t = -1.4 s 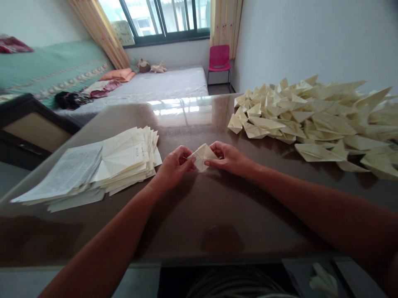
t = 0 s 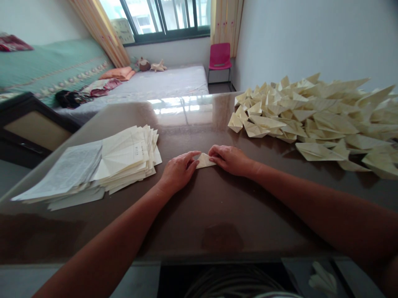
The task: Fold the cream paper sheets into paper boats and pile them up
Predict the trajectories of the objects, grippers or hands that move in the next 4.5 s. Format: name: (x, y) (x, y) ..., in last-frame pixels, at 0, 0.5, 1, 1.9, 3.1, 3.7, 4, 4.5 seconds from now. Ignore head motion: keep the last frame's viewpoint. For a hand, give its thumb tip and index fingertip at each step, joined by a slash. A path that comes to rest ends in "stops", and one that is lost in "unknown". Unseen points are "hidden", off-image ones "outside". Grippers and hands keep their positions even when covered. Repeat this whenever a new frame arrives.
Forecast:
left hand: (198, 161)/(201, 154) (200, 163)/(204, 156) (196, 170)/(204, 162) (197, 168)/(200, 158) (200, 159)/(203, 150) (205, 165)/(207, 146) (202, 164)/(201, 145) (201, 167)/(202, 166)
right hand: (211, 159)/(211, 158) (210, 159)/(207, 157) (219, 169)/(215, 167) (209, 166)/(204, 152) (204, 166)/(198, 153) (206, 161)/(202, 156) (207, 163)/(196, 151) (214, 164)/(210, 164)

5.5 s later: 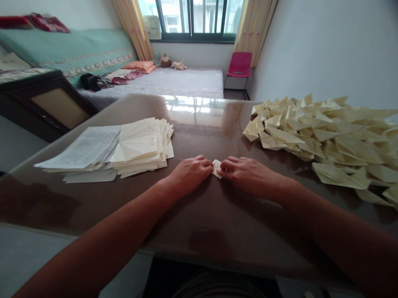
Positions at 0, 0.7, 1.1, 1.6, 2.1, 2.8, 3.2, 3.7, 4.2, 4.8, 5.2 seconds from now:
folded cream paper boat: (217, 169) (219, 170) (217, 170) (217, 169) (219, 164) (220, 166) (219, 166) (219, 166) (218, 167) (217, 162) (216, 147)
left hand: (212, 173)/(212, 174) (211, 175)/(221, 170) (211, 173)/(221, 168) (215, 175)/(219, 155) (217, 162)/(219, 159) (217, 162)/(218, 160) (217, 161)/(218, 159) (217, 160)/(218, 159) (216, 160)/(220, 157) (211, 153)/(212, 153) (201, 142)/(199, 143)
right hand: (225, 179)/(216, 177) (229, 183)/(219, 181) (226, 174)/(218, 168) (220, 173)/(217, 160) (221, 162)/(224, 164) (220, 162)/(221, 165) (220, 161)/(224, 166) (221, 159)/(224, 165) (220, 161)/(222, 162) (222, 157)/(227, 161) (234, 144)/(234, 147)

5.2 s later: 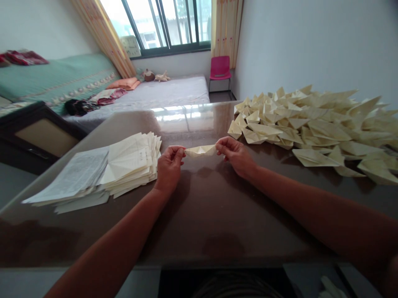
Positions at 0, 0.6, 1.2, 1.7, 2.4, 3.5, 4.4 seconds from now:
folded cream paper boat: (201, 151) (203, 161) (199, 156) (210, 169) (207, 165) (204, 166) (267, 113)
left hand: (185, 149)/(185, 151) (205, 169)/(200, 166) (198, 163)/(191, 168) (207, 173)/(205, 178) (206, 168)/(197, 169) (198, 167)/(195, 172) (198, 172)/(201, 171)
right hand: (216, 146)/(218, 148) (213, 150)/(216, 152) (215, 148)/(217, 150) (212, 167)/(211, 168) (211, 168)/(207, 166) (207, 164)/(209, 166) (264, 111)/(267, 110)

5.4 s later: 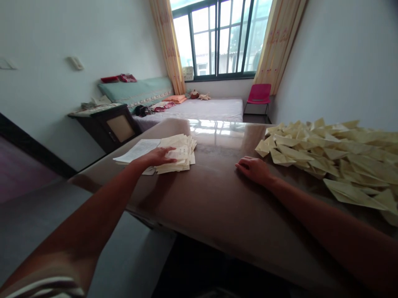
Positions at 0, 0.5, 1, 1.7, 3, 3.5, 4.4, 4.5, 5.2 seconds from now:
cream lined paper sheet: (172, 152) (173, 153) (179, 150) (226, 161) (222, 160) (225, 161) (226, 168) stops
left hand: (177, 160)/(175, 149) (177, 160)/(176, 154) (186, 157)/(187, 156) (216, 170)/(220, 162) (219, 170)/(224, 167) (218, 169)/(221, 166) (211, 175)/(223, 177) (211, 175)/(222, 177) (210, 173)/(218, 174)
right hand: (237, 165)/(239, 169) (238, 166)/(240, 170) (239, 162)/(237, 163) (237, 164)/(241, 171) (229, 168)/(226, 164) (235, 169)/(233, 170) (236, 169)/(233, 172) (234, 165)/(232, 168) (232, 165)/(234, 165)

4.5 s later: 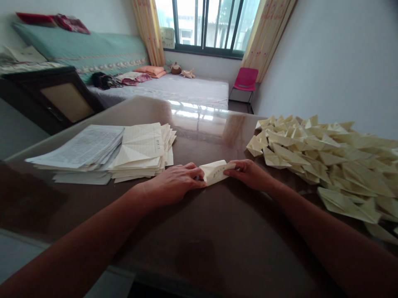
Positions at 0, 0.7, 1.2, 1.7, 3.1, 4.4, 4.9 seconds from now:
cream lined paper sheet: (215, 172) (214, 170) (216, 170) (215, 171) (215, 172) (223, 174) (218, 171)
left hand: (195, 188)/(209, 189) (194, 184)/(204, 183) (207, 197)/(217, 183) (207, 197)/(208, 197) (209, 182)/(210, 167) (208, 178)/(212, 174) (210, 181)/(211, 179)
right hand: (225, 173)/(222, 175) (221, 169)/(223, 168) (222, 169)/(222, 158) (223, 168)/(220, 158) (232, 184)/(227, 178) (229, 167)/(225, 159) (229, 188)/(221, 183)

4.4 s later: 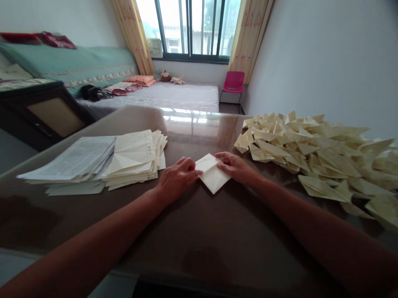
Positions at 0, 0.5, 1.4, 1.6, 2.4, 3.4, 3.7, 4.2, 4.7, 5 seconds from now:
cream lined paper sheet: (213, 172) (207, 169) (205, 168) (204, 168) (204, 167) (203, 167) (203, 167) (202, 167) (206, 166) (206, 166)
left hand: (198, 176)/(202, 173) (199, 179)/(201, 178) (196, 187)/(203, 183) (196, 186)/(203, 184) (198, 187)/(204, 184) (199, 186)/(208, 181) (199, 187)/(208, 181) (199, 186)/(209, 182) (199, 185)/(209, 181) (193, 178)/(199, 170)
right hand: (217, 165)/(214, 158) (217, 184)/(210, 180) (215, 173)/(216, 171) (215, 174)/(217, 177) (216, 172)/(218, 177) (215, 170)/(219, 172) (215, 171)/(218, 172) (216, 179)/(212, 176) (220, 178)/(216, 175) (217, 174)/(210, 168)

